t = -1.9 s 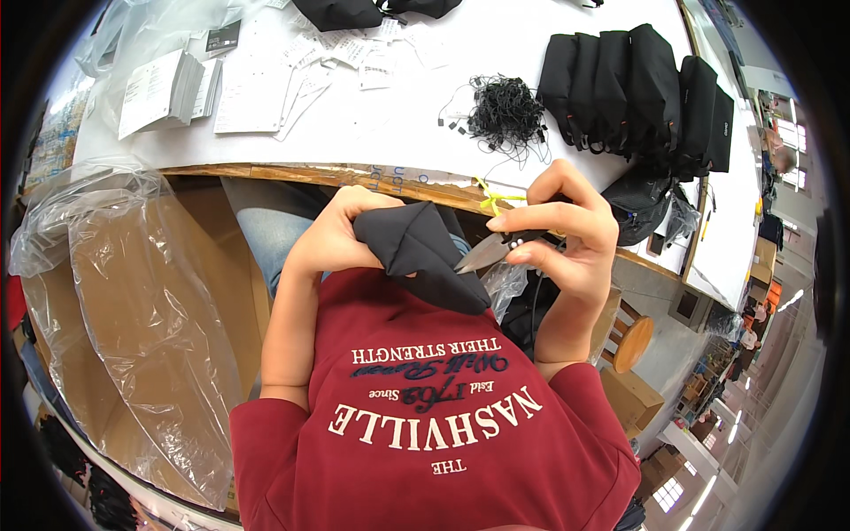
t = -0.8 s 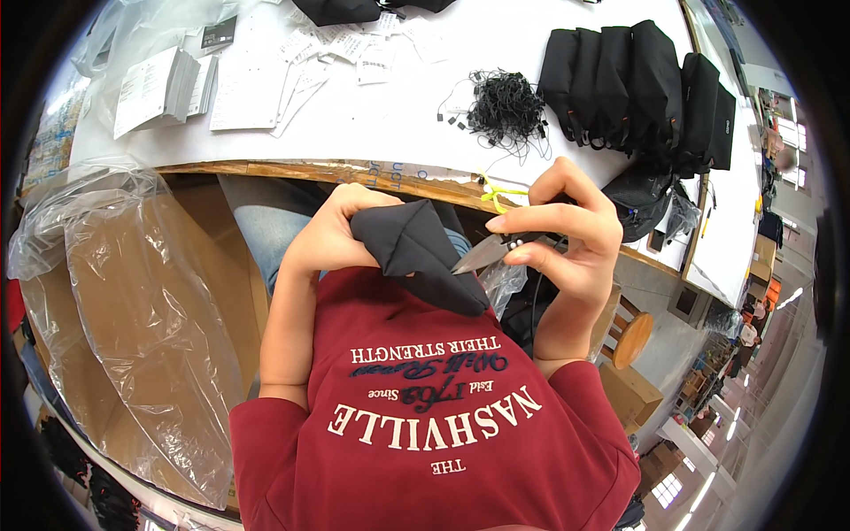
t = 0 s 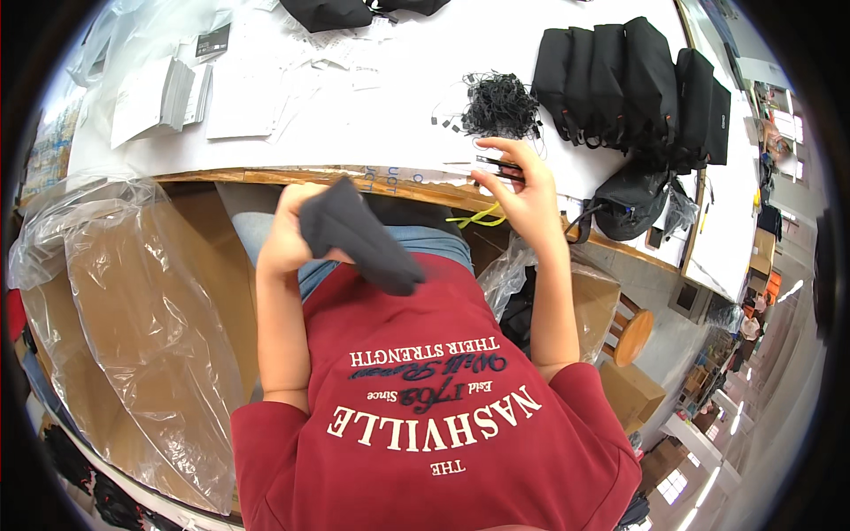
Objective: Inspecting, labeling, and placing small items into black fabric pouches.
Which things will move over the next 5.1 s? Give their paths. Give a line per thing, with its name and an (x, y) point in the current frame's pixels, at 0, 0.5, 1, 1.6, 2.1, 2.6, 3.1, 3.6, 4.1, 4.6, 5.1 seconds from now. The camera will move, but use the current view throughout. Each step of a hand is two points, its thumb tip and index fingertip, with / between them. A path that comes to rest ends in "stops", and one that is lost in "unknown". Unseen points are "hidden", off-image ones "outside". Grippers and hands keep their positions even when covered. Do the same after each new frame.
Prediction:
black fabric pouch: (359, 235) (339, 220) (359, 222) (383, 231) (397, 242) (404, 244) (402, 215) (408, 269) (423, 331) (425, 342) (423, 340)
thread snips with yellow cord: (491, 165) (497, 169) (494, 176) (489, 174) (504, 208) (508, 204) (535, 190) (503, 232) (507, 278) (496, 293) (494, 292)
left hand: (355, 265)/(353, 228) (340, 253)/(338, 213) (350, 252)/(349, 209) (372, 259)/(372, 219) (382, 268)/(380, 227) (387, 271)/(385, 235) (377, 246)/(390, 188) (421, 314)/(408, 243) (414, 381)/(427, 300) (423, 376)/(436, 303) (420, 388)/(429, 304)
right hand: (474, 170)/(482, 154) (484, 171)/(492, 164) (489, 165)/(498, 171) (483, 178)/(485, 166) (493, 215)/(491, 188) (538, 206)/(494, 190) (536, 212)/(490, 199) (535, 232)/(464, 232) (490, 306)/(494, 247) (486, 342)/(496, 259) (485, 342)/(492, 261)

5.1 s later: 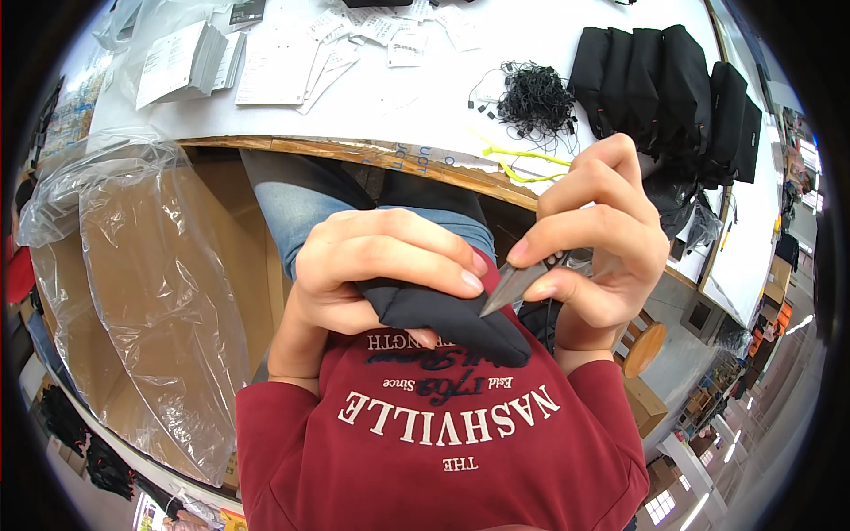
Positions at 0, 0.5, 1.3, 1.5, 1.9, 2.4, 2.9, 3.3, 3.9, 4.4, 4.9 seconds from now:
black fabric pouch: (449, 319) (449, 319) (446, 315) (425, 292) (384, 179) (328, 169) (391, 153) (380, 191) (443, 198) (751, 138) (754, 143)
thread snips with yellow cord: (526, 276) (531, 272) (535, 265) (574, 154) (517, 133) stops
left hand: (440, 370)/(459, 281) (440, 355)/(463, 282) (431, 364)/(453, 280) (417, 333)/(427, 245) (320, 139)/(318, 105) (238, 134)/(264, 113) (328, 193)/(274, 117) (345, 195)/(310, 141) (321, 193)/(336, 157) (360, 210)/(374, 200) (292, 99)/(285, 80)
right hand: (513, 327)/(526, 245) (517, 317)/(537, 236) (517, 305)/(540, 233) (543, 172)/(560, 127) (509, 139)/(529, 124) (429, 252)/(415, 209) (513, 178)/(493, 164) (503, 173)/(496, 150) (501, 193)/(506, 177) (746, 148)/(758, 148) (567, 126)/(572, 120)

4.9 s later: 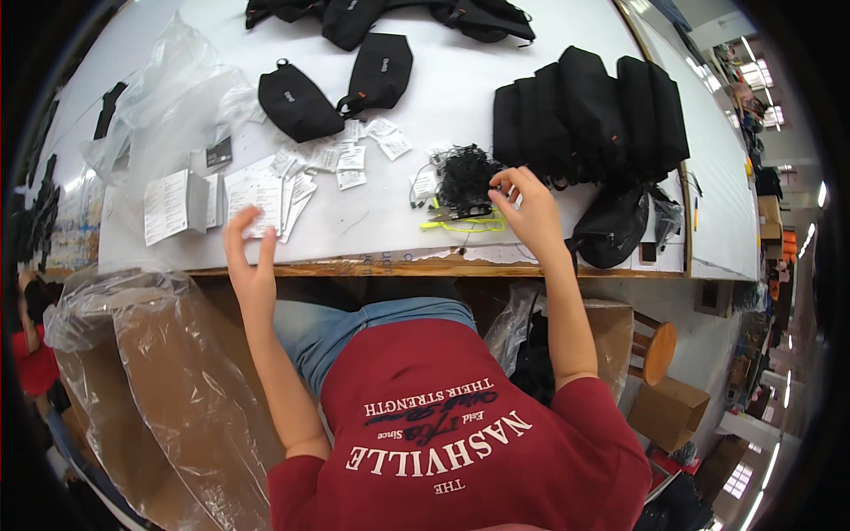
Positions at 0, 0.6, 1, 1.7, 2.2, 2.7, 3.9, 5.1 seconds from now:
thread snips with yellow cord: (464, 212) (456, 210) (474, 210) (540, 205) hidden hidden (539, 202) (539, 202)
black and white hang tag: hidden hidden (244, 201) (249, 230) (264, 250) (298, 268) (363, 275) (385, 319)
black string tag fastener: hidden hidden hidden hidden (553, 190) (493, 172) (393, 262) (388, 299)
left hand: (271, 233)/(262, 217) (282, 214)/(242, 190) (273, 214)/(234, 194) (256, 242)/(209, 230) (268, 260)/(239, 241) (288, 259)/(280, 254) (373, 275)/(361, 264) (380, 297)/(379, 295)
right hand: (497, 191)/(500, 185) (463, 222)/(467, 204) (476, 223)/(489, 207) (518, 204)/(527, 195) (537, 183)/(539, 182) (498, 174)/(493, 171) (398, 271)/(402, 262) (395, 306)/(397, 296)

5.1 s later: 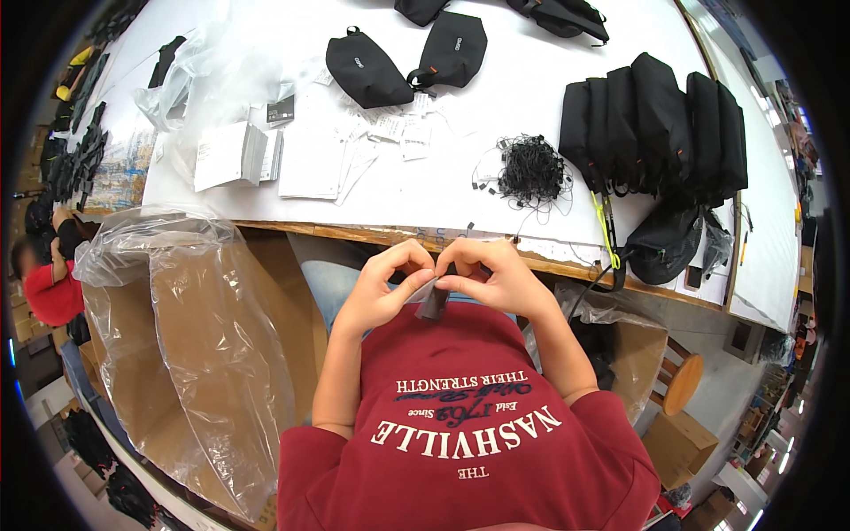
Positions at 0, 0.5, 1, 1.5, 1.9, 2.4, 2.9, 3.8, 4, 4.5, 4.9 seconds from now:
black fabric pouch: (453, 50) (453, 50) (449, 48) (474, 142) (469, 149) (459, 162) (458, 160) (457, 163) (458, 163) (462, 168) (456, 174)
black and white hang tag: (430, 296) (462, 232) (465, 221) (463, 225) (462, 229) (460, 235) (471, 230) hidden hidden (476, 269) (473, 265)
black string tag fastener: (437, 276) (477, 223) (480, 214) (487, 198) (476, 206) (458, 217) (472, 220) (466, 217) (463, 221) (468, 233) hidden
left hand: (429, 274)/(428, 271) (416, 88)/(404, 80) (427, 86)/(410, 74) (475, 186)/(480, 179) (464, 206)/(466, 197) (418, 191)/(423, 191) (456, 217)/(455, 216) (458, 222)/(456, 229) (466, 226)/(461, 218) (461, 232)/(460, 229) (472, 291)/(466, 284)
right hand: (443, 285)/(447, 275) (478, 231)/(476, 231) (482, 219)/(482, 219) (490, 205)/(493, 207) (479, 218)/(483, 215) (490, 220)/(498, 213) (489, 218)/(488, 210) (475, 220)/(475, 210) (474, 226)/(476, 217) (475, 222)/(474, 213) (445, 209)/(459, 190)

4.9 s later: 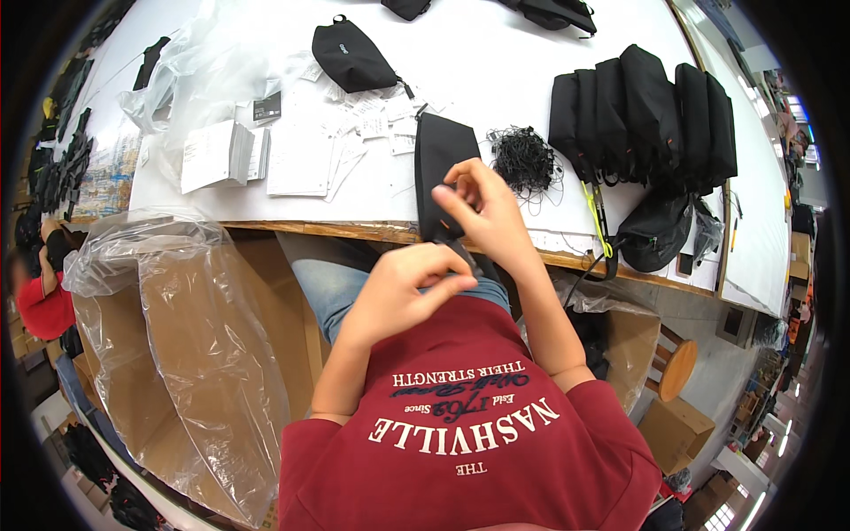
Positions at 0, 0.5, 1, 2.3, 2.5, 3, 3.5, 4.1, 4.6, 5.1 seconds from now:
black fabric pouch: (448, 166) (461, 201) (438, 247) (389, 285) (376, 264) (354, 287) (335, 313) (397, 288) (420, 276) (431, 272)
black and white hang tag: (466, 258) (507, 297) (522, 329) hidden hidden hidden (480, 275) (490, 198) (509, 196) (439, 258)
small white sachet: hidden hidden hidden (396, 227) (413, 269) (385, 283) (358, 303) hidden hidden hidden
left hand: (467, 284)/(461, 277) (446, 246)/(456, 219) (427, 267)/(439, 253) (395, 335)/(386, 316) (392, 314)/(387, 308) (344, 319)/(343, 318) (354, 329)/(346, 305) (407, 312)/(412, 298) (417, 305)/(427, 292) (422, 288)/(436, 278)
right hand: (436, 202)/(450, 183) (483, 223)/(495, 220) (470, 262)/(479, 252) (425, 220)/(418, 211) (430, 281)/(415, 251) (429, 290)/(422, 273) (473, 288)/(465, 262) (499, 175)/(476, 197) (518, 183)/(506, 195) (452, 265)/(460, 259)

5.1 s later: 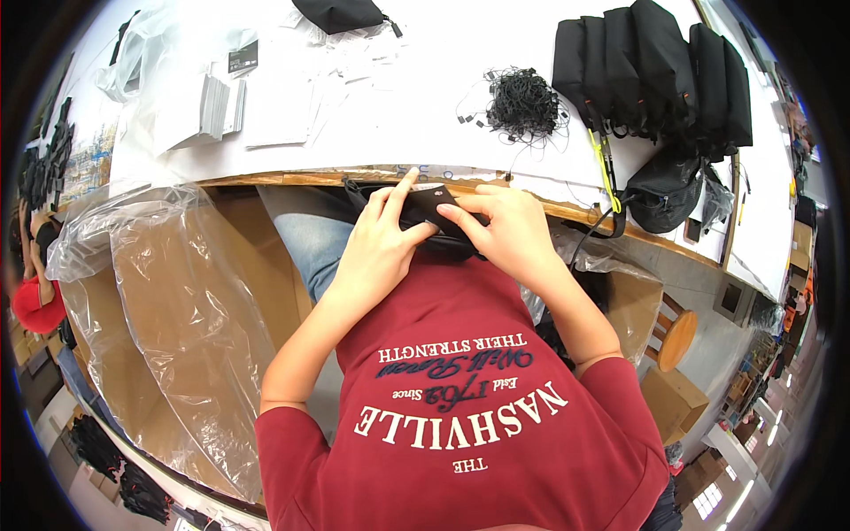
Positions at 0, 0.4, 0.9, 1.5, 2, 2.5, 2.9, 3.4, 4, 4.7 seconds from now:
black fabric pouch: (422, 222) (422, 224) (393, 225) (391, 200) (420, 210) (389, 194) (365, 190) (362, 196) (410, 194) (416, 255)
left hand: (413, 240)/(429, 229) (417, 251)/(433, 241) (400, 271)/(423, 255) (399, 215)/(320, 170) (418, 197)/(416, 173) (378, 173)/(383, 158) (347, 169)/(357, 153) (350, 175)/(355, 157) (320, 200)/(343, 174) (364, 297)/(356, 257)
right hand: (446, 214)/(456, 207) (451, 224)/(440, 202) (451, 220)/(439, 197) (442, 241)/(431, 213) (468, 138)/(467, 108) (441, 224)/(439, 212) (427, 267)/(429, 255) (424, 266)/(426, 256) (443, 235)/(423, 174) (508, 263)/(491, 245)

